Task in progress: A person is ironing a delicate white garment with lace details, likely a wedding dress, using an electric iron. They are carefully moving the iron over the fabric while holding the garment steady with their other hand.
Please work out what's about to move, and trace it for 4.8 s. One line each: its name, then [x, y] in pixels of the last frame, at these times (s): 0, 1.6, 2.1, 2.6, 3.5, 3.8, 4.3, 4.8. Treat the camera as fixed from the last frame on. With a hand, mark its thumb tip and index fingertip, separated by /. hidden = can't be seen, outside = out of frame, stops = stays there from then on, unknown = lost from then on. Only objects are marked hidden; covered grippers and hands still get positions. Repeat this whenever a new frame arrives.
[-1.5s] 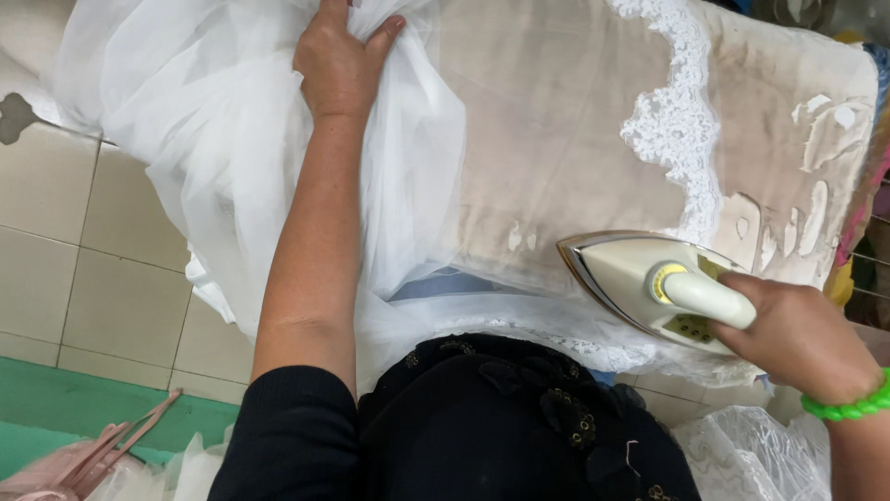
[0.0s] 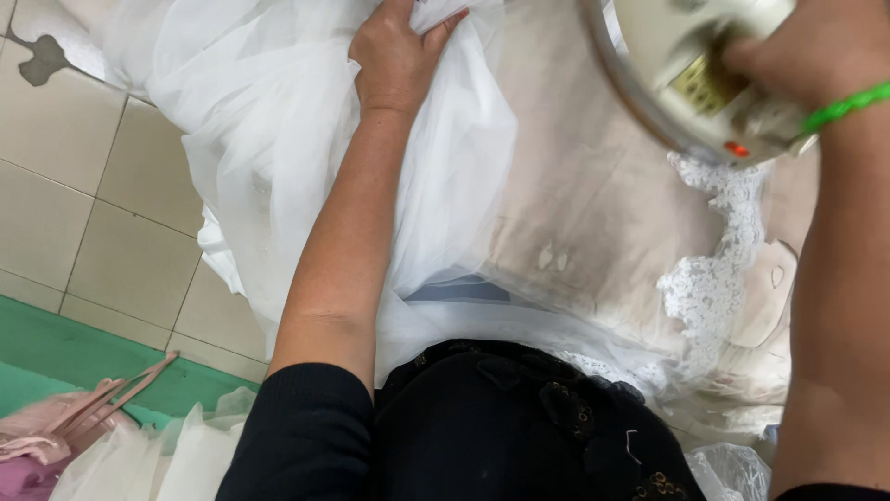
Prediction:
cream electric iron: [695, 72] [759, 351] [840, 330] outside stops
white tulle dress with lace trim: [431, 188] [430, 166] [430, 165] [429, 169] [412, 145] [409, 144] [413, 180] [415, 186]
left hand: [470, 13]/[416, 32] [455, 13]/[408, 8] [449, 19]/[401, 11] [470, 54]/[410, 16] outside outside outside outside
right hand: [725, 62]/[789, 54] [813, 378]/[821, 337] unknown

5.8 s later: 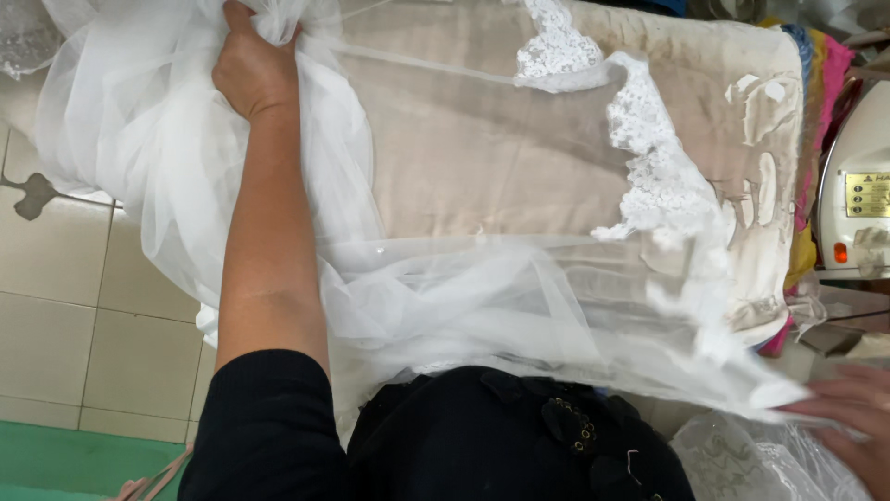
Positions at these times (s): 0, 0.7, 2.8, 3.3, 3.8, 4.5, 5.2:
cream electric iron: [857, 188] [857, 188] [867, 180] [880, 171] [767, 107] [801, 264] [707, 92]
white tulle dress with lace trim: [355, 209] [348, 178] [339, 171] stops
left hand: [301, 25]/[246, 18] [284, 19]/[244, 27] [296, 28]/[240, 26] [291, 31]/[246, 28] [293, 26]/[241, 26] [324, 51]/[253, 28] [310, 32]/[246, 27]
right hand: [815, 430]/[791, 408] [737, 190]/[761, 176] outside [864, 152]/outside [795, 100]/[833, 97] [842, 266]/[863, 260] [743, 100]/[766, 81]

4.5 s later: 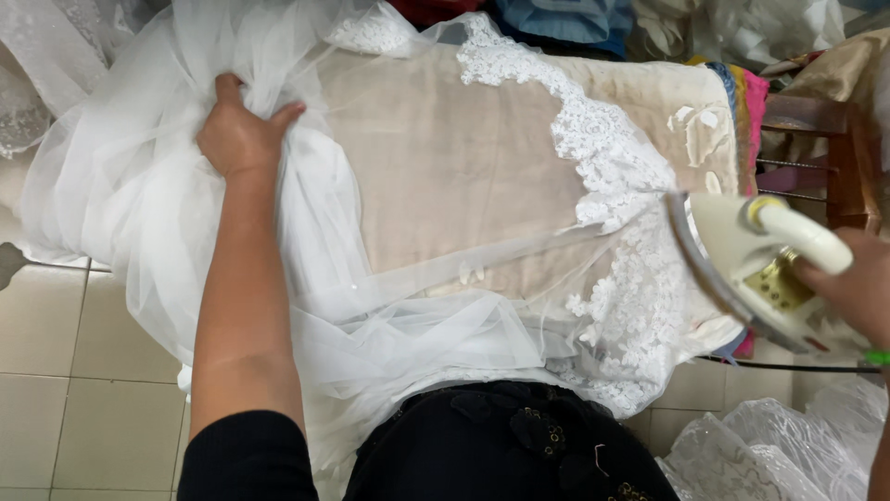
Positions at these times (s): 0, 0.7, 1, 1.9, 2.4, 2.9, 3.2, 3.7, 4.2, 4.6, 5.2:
cream electric iron: [762, 271] [655, 129] [672, 240] [658, 240] [625, 130] [627, 126] [645, 174] [656, 215] [661, 235] [673, 236] [742, 219]
left hand: [308, 112]/[240, 96] [294, 96]/[234, 96] [293, 99]/[236, 99] [295, 99]/[237, 97] [293, 96]/[235, 94] [296, 95]/[235, 92] [293, 95]/[233, 91] [290, 96]/[233, 95] [290, 97]/[232, 97] [288, 99]/[230, 98] [285, 109]/[231, 96]
right hand: [798, 271]/[815, 264] [688, 132]/[705, 114] [713, 238]/[721, 220] [704, 244]/[709, 222] [655, 133]/[670, 118] [653, 121]/[675, 108] [681, 180]/[689, 160] [707, 219]/[709, 201] [713, 249]/[698, 218] [724, 254]/[720, 225] unknown

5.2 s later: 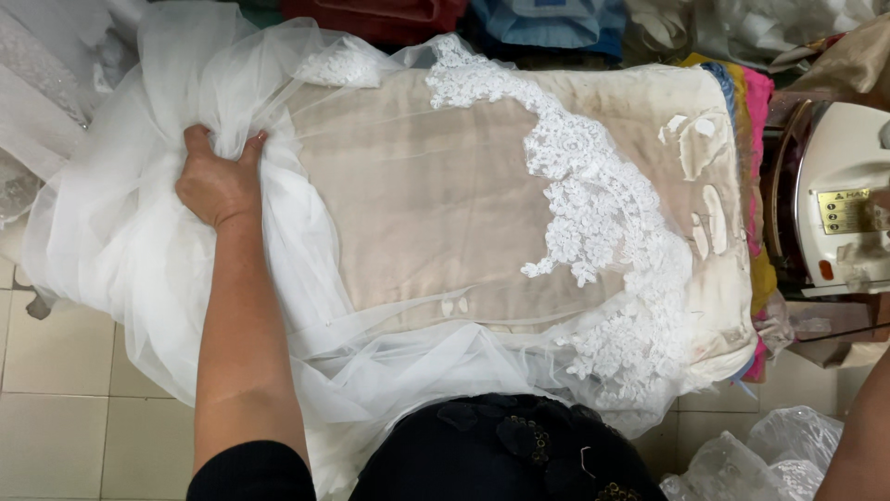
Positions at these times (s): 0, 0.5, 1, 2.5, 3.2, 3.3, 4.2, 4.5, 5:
cream electric iron: [747, 229] [824, 208] stops
white tulle dress with lace trim: [314, 250] [312, 255] [294, 266] [317, 274] [319, 275] [321, 273] [358, 253] [352, 251] [336, 263]
left hand: [265, 149]/[209, 143] [257, 148]/[210, 147] [434, 263]/[398, 204] [334, 133]/[302, 94] [306, 132]/[292, 100] [311, 131]/[291, 93] [355, 28]/[348, 1] [370, 59]/outside [478, 337]/[479, 334]

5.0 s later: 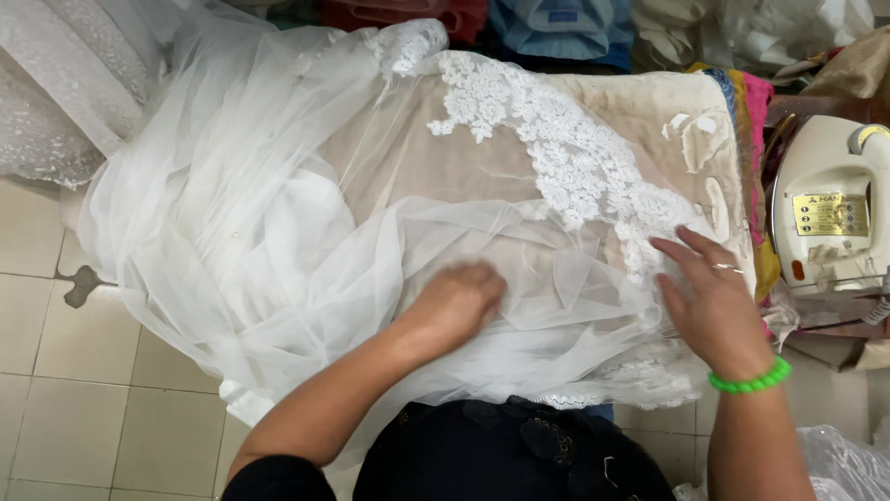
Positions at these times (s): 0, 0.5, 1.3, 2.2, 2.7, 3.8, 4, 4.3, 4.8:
cream electric iron: [832, 203] [832, 203] [837, 205] [836, 207] [811, 183] [736, 231] [765, 183] [666, 213] [656, 199]
left hand: [492, 312]/[493, 309] [503, 352]/[523, 325] [581, 335]/[590, 273] stops
right hand: [664, 286]/[658, 250] [611, 298]/[634, 236] [852, 183]/outside [832, 183]/outside [838, 168]/[875, 147] [776, 233]/[790, 210] [807, 195]/[826, 166] [708, 217]/[718, 191] [685, 195]/[694, 178]

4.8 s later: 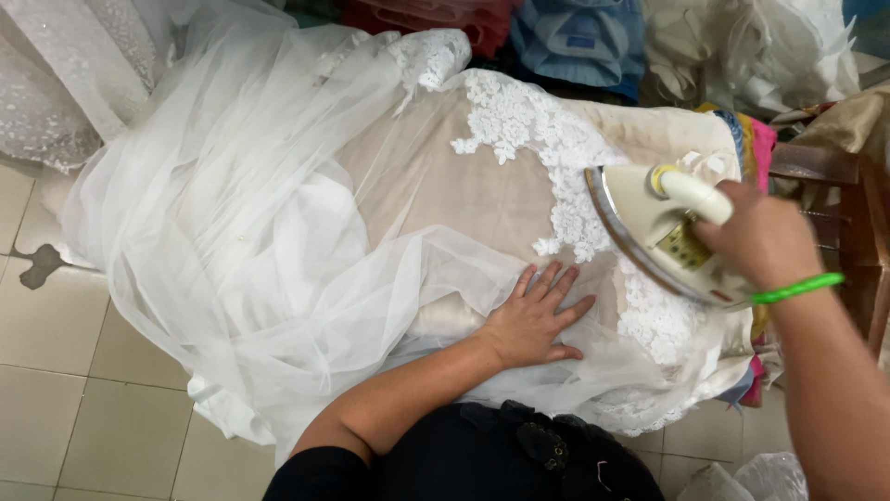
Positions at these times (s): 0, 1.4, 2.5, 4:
cream electric iron: [667, 234] [570, 129] [585, 128] [652, 166]
white tulle dress with lace trim: [369, 253] [365, 265] [369, 268] [393, 261]
left hand: [583, 366]/[594, 304] [586, 361]/[588, 316] [588, 355]/[584, 327] [580, 384]/[596, 320]
right hand: [698, 234]/[707, 218] [609, 117]/[603, 98] [624, 117]/[621, 103] [687, 164]/[686, 149]

